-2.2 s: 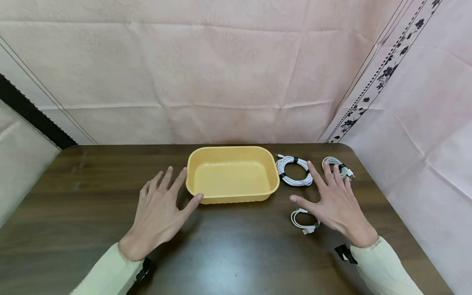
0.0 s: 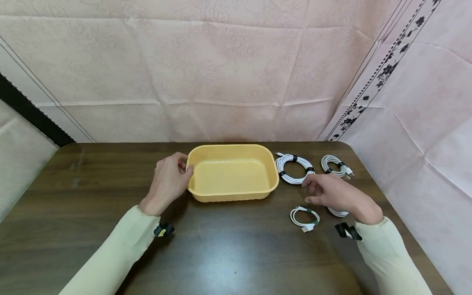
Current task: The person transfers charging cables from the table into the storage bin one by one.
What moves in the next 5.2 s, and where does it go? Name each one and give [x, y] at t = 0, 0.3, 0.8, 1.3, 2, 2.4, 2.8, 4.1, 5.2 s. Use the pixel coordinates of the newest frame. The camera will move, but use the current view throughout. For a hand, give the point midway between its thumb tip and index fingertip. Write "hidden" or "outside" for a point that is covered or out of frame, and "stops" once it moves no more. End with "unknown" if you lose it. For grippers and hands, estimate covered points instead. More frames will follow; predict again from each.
small white cable with green tie: [305, 218] [305, 218] [305, 218] [305, 218] [305, 218] [305, 216] [304, 215] [302, 208] [299, 198]
right hand: [303, 194] [302, 198] [301, 201] [301, 203] [304, 208] [303, 209] [304, 208] [308, 197] [301, 190]

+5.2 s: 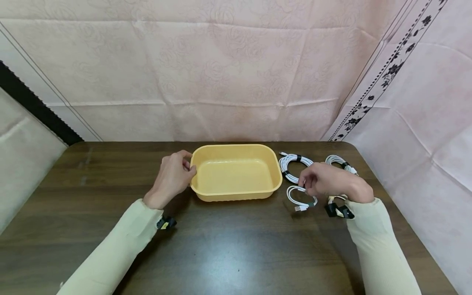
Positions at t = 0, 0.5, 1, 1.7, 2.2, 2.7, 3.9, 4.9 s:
small white cable with green tie: [302, 197] [299, 195] [297, 190] [296, 190] [297, 188] [297, 185] [288, 177] [282, 172]
right hand: [304, 190] [302, 187] [298, 185] [296, 182] [297, 182] [298, 180] [290, 172] [287, 168]

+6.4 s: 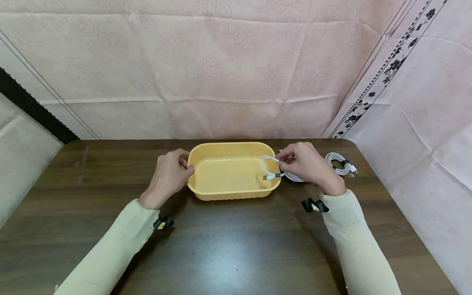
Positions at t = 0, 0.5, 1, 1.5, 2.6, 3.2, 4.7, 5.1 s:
small white cable with green tie: [271, 166] [268, 167] [264, 171] [260, 173] [257, 180] stops
right hand: [276, 161] [271, 161] [267, 163] [265, 169] [266, 176] [265, 175] [264, 175] [256, 174]

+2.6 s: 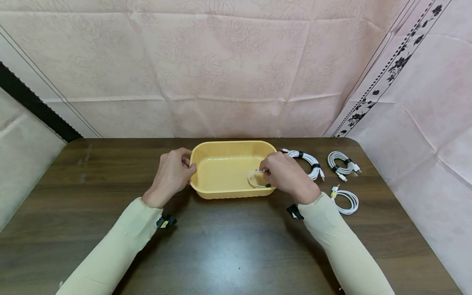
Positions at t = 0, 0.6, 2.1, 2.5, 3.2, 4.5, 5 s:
right hand: [268, 175] [268, 174] [266, 174] [258, 173] [261, 172] [271, 170] [275, 170]

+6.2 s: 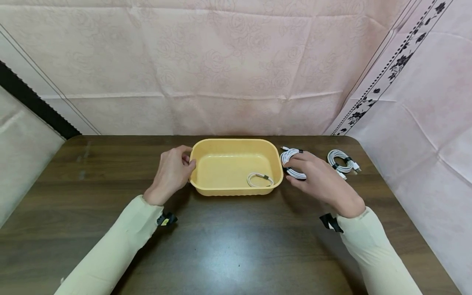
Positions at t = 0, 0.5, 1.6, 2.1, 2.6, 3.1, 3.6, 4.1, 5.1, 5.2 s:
right hand: [284, 172] [288, 174] [294, 177] [298, 179] [300, 180] [303, 183] [306, 184] [310, 185] [316, 189] [317, 190]

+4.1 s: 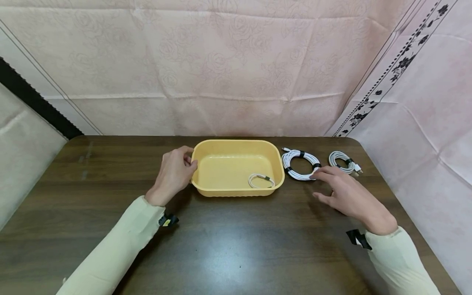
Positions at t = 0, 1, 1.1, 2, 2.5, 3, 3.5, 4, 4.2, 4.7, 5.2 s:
right hand: [311, 187] [317, 191] [319, 192] [330, 194] [333, 196] [332, 195] [332, 197] [332, 198] stops

